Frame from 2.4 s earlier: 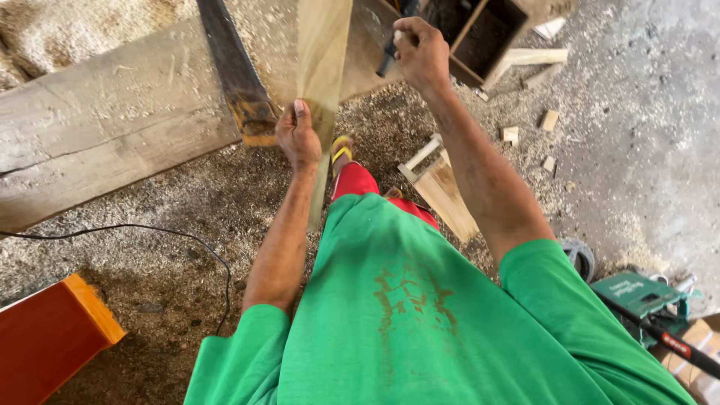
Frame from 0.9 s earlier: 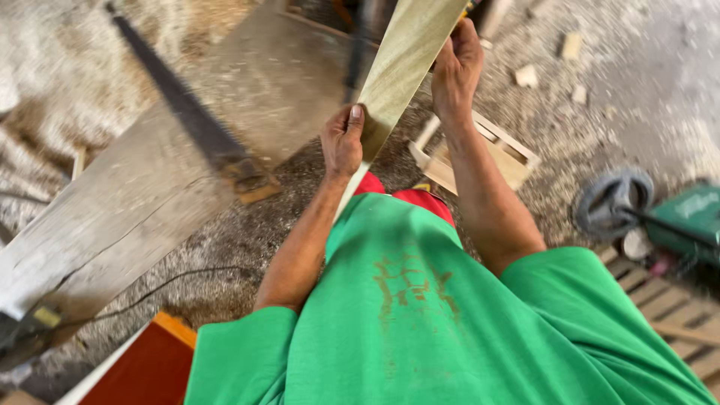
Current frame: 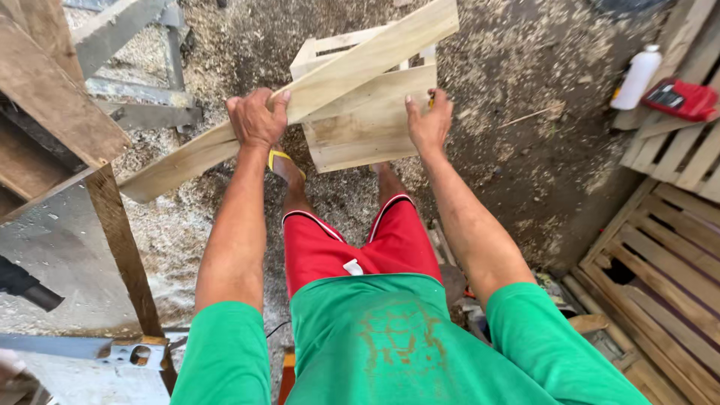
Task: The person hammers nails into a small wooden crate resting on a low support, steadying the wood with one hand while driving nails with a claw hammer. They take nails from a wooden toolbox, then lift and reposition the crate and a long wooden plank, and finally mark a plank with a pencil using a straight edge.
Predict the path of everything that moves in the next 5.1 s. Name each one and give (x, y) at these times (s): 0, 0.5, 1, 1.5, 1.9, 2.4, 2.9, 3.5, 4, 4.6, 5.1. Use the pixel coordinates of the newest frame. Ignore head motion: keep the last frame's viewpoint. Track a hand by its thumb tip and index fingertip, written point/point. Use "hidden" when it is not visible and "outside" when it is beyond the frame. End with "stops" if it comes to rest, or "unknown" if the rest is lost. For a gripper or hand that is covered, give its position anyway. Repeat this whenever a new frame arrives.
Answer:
long pale wooden plank: (298, 99) (316, 95) (298, 90) (306, 84) (302, 90) (288, 109) (297, 119) (305, 112) (302, 114) (296, 115) (328, 157)
yellow pencil: (431, 101) (439, 76) (447, 50) (455, 24) (457, 25) (368, 62) (429, 29) (450, 8) (328, 92) (316, 98) (274, 138)
small wooden crate: (369, 107) (366, 107) (389, 97) (391, 88) (392, 85) (378, 76) stops
left hand: (304, 66)/(285, 86) (316, 71)/(297, 38) (293, 74)/(284, 77) (298, 69)/(286, 73) (303, 68)/(292, 73) (306, 74)/(296, 100) (311, 86)/(305, 106) (311, 80)/(309, 101) (312, 81)/(306, 108) (309, 79)/(304, 105) (326, 127)/(325, 138)
right hand: (401, 76)/(434, 62) (410, 86)/(422, 91) (443, 44)/(452, 55) (423, 11)/outside (428, 3)/outside (363, 15)/(351, 43) outside outside (308, 84)/(311, 76) (296, 91)/(293, 83) (322, 117)/(314, 106)

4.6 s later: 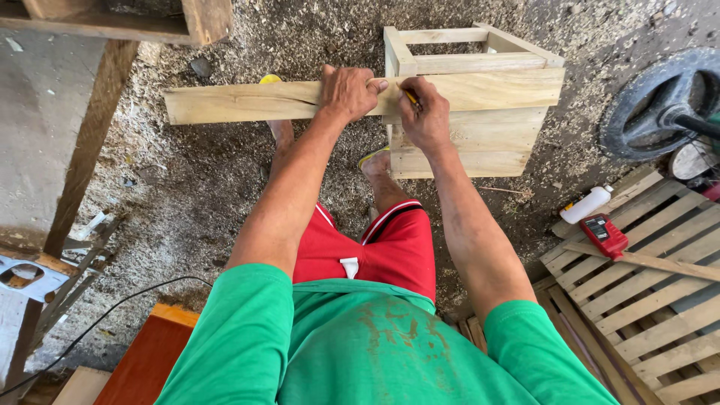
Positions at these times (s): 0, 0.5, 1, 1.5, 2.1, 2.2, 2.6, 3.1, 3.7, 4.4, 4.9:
long pale wooden plank: (366, 96) (389, 164) (16, 232) outside outside outside hidden hidden outside outside outside
yellow pencil: (411, 98) (374, 125) (309, 174) outside outside outside hidden hidden hidden hidden hidden
left hand: (405, 70)/(378, 90) (405, 133)/(387, 138) (189, 241)/(19, 261) outside outside outside outside outside outside outside outside
right hand: (394, 78)/(398, 68) (424, 128)/(425, 113) (276, 178)/(273, 162) outside outside outside unknown

